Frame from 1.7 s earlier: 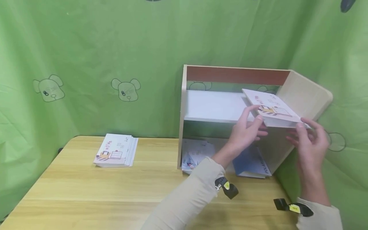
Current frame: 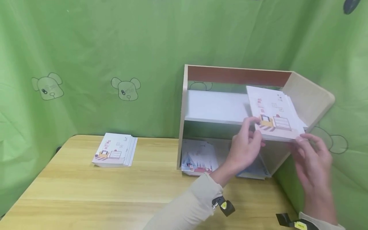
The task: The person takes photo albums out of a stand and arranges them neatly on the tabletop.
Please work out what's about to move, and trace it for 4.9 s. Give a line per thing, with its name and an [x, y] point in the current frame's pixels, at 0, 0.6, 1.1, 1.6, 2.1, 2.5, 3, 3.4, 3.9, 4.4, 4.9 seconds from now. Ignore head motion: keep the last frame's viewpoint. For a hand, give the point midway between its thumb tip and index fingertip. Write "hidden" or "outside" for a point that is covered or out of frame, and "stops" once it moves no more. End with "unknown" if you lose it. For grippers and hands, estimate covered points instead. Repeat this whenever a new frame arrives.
stack of white albums with yellow armchair cover: [274, 114] [276, 116] [274, 120] [270, 122] [267, 118] [263, 117] [258, 117] [250, 119] [240, 121] [231, 122] [220, 121]
left hand: [269, 124] [267, 131] [263, 133] [255, 135] [250, 134] [244, 134] [237, 136] [229, 140] [219, 143] [210, 145] [201, 145]

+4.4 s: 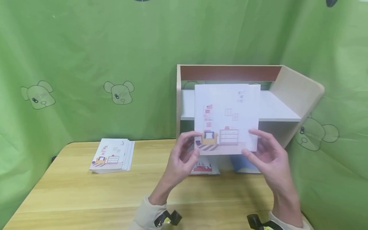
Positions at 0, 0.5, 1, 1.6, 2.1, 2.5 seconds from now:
stack of white albums with yellow armchair cover: [227, 119] [217, 119] [204, 118] [188, 118] [175, 117] [165, 114]
left hand: [208, 144] [198, 144] [186, 144] [171, 145] [158, 143] [150, 140]
right hand: [255, 141] [245, 140] [233, 139] [219, 140] [207, 138] [198, 137]

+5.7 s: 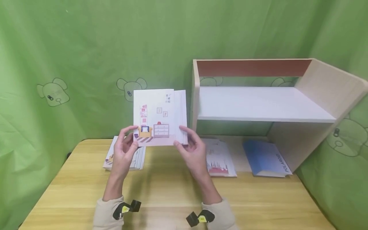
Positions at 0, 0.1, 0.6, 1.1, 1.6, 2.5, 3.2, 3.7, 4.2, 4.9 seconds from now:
stack of white albums with yellow armchair cover: [160, 118] [160, 118] [159, 120] [158, 121] [158, 124] [160, 128] [161, 130] [161, 133] [162, 136] [162, 141]
left hand: [147, 134] [147, 134] [146, 135] [147, 136] [147, 137] [150, 140] [150, 142] [152, 144] [154, 146] [154, 149]
right hand: [187, 134] [186, 135] [184, 136] [183, 137] [182, 139] [183, 140] [183, 142] [183, 143] [183, 145] [183, 147]

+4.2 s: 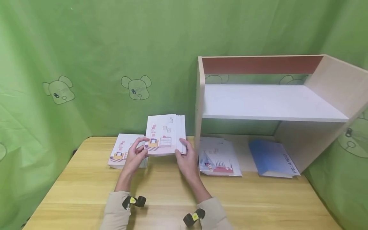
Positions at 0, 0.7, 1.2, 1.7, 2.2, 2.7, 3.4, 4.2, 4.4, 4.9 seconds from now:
stack of white albums with yellow armchair cover: [166, 135] [166, 139] [165, 142] [165, 145] stops
left hand: [157, 145] [158, 148] [159, 149] [159, 152] [160, 153] [160, 155] [160, 155] [171, 156] [173, 156] [178, 158]
right hand: [187, 144] [187, 146] [187, 149] [187, 152] [187, 154] [187, 154] [189, 157] [191, 160] [195, 159] [204, 160]

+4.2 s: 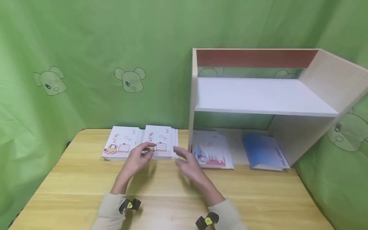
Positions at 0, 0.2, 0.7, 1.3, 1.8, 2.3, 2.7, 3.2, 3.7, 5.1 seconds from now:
left hand: [164, 149] [167, 149] [171, 151] [180, 152] [190, 155] [198, 157] [200, 157] [203, 158] [205, 157] [206, 158]
right hand: [184, 153] [188, 152] [197, 153] [207, 156] [221, 157] [231, 156] [240, 157] [245, 161] [244, 159] [239, 163]

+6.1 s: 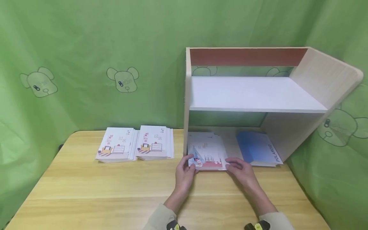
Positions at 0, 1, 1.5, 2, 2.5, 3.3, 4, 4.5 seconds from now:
stack of white albums with blue tent cover: [207, 151] [212, 150] [215, 149] [217, 150] [217, 150] [210, 144] [192, 139] [176, 139]
left hand: [203, 159] [207, 164] [207, 165] [207, 168] [205, 170] [195, 165] [179, 162] [165, 162]
right hand: [234, 162] [239, 166] [242, 165] [245, 168] [246, 169] [241, 165] [226, 159] [211, 158]

